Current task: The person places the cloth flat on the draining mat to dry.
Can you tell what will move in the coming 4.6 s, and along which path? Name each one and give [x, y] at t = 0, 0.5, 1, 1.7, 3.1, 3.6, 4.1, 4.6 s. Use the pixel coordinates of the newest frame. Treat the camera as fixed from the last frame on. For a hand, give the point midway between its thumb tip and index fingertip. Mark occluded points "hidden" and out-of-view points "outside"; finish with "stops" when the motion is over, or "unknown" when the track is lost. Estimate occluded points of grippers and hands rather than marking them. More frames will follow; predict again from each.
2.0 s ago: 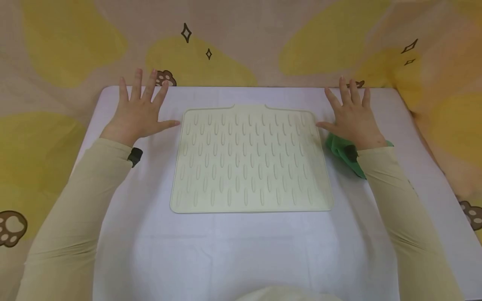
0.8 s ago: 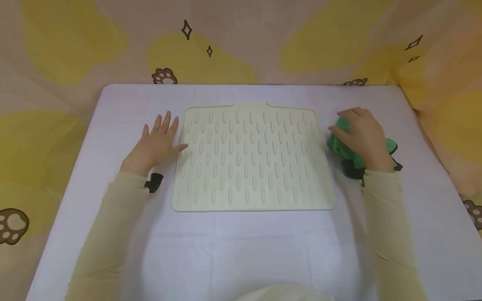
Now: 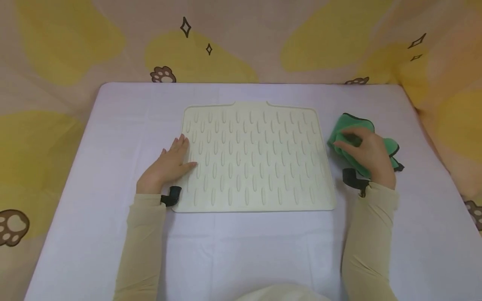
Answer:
green cloth with black trim: [360, 142] [358, 142] [359, 142] [358, 142] [344, 144] [336, 145] [333, 145] [327, 145]
right hand: [336, 138] [333, 144] [338, 141] [339, 139] [338, 133] [334, 133] [329, 133] [324, 133]

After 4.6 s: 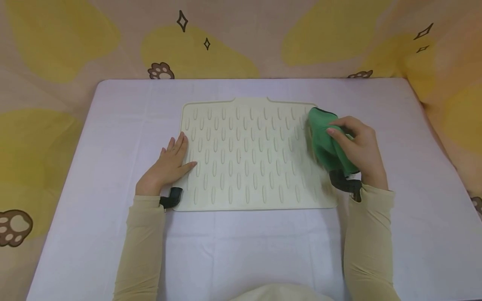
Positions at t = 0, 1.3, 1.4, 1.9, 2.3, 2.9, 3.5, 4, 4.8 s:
green cloth with black trim: [331, 141] [317, 145] [315, 145] [309, 149] [303, 152] [298, 152] [279, 148] [270, 139] [251, 160]
right hand: [327, 129] [317, 131] [316, 132] [312, 133] [305, 134] [298, 135] [288, 121] [281, 109] [255, 166]

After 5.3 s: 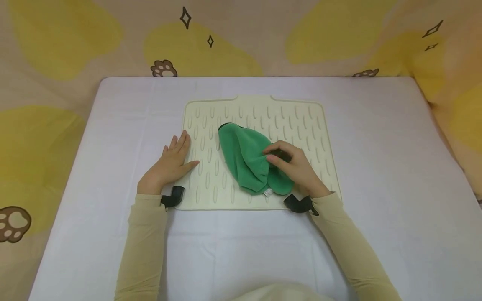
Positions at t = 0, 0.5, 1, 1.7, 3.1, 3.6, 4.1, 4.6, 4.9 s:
right hand: [264, 155] [282, 141] [274, 129] [271, 148] [277, 143] [281, 151] [280, 155] [287, 139] [289, 147]

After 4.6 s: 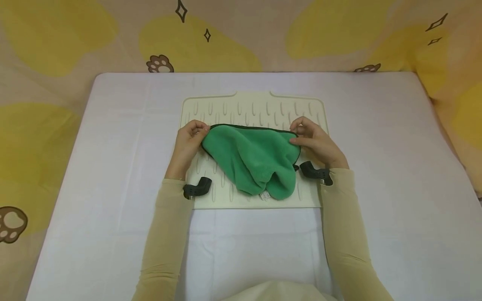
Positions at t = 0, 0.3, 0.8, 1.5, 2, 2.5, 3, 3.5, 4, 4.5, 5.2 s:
green cloth with black trim: [255, 157] [254, 158] [255, 157] [261, 153] [251, 149] [248, 148] [252, 147] [252, 148] [252, 147] [250, 142] [248, 146]
left hand: [205, 128] [204, 128] [209, 131] [217, 145] [201, 129] [200, 127] [201, 130] [203, 132] [201, 133] [194, 125] [198, 128]
right hand: [287, 137] [288, 145] [296, 148] [305, 127] [297, 134] [293, 145] [298, 130] [295, 134] [294, 136] [298, 126] [292, 137]

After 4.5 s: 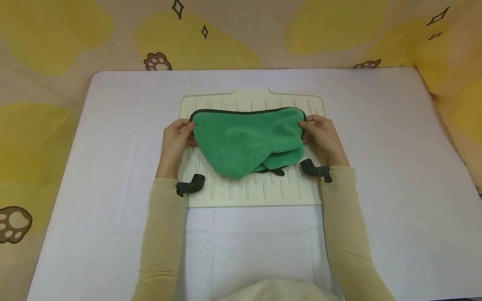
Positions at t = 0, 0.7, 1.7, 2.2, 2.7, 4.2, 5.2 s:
green cloth with black trim: [249, 140] [247, 144] [248, 130] stops
left hand: [192, 123] [196, 127] [194, 104] [194, 106] [194, 123] [194, 138] [191, 143]
right hand: [297, 124] [291, 135] [291, 111] [292, 109] [296, 117] [300, 134] [305, 127]

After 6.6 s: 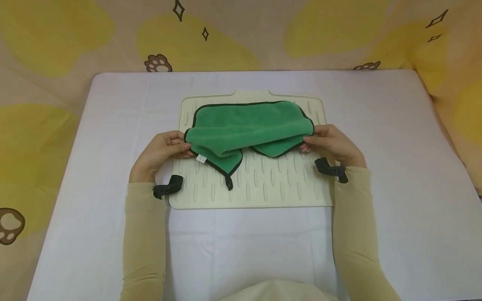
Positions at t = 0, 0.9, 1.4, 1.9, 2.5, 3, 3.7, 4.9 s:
left hand: [187, 145] [192, 152] [194, 156] [190, 153] [185, 148] [186, 149] [194, 155] [190, 153]
right hand: [299, 141] [299, 143] [293, 148] [299, 144] [304, 143] [307, 142] [298, 150] [310, 144]

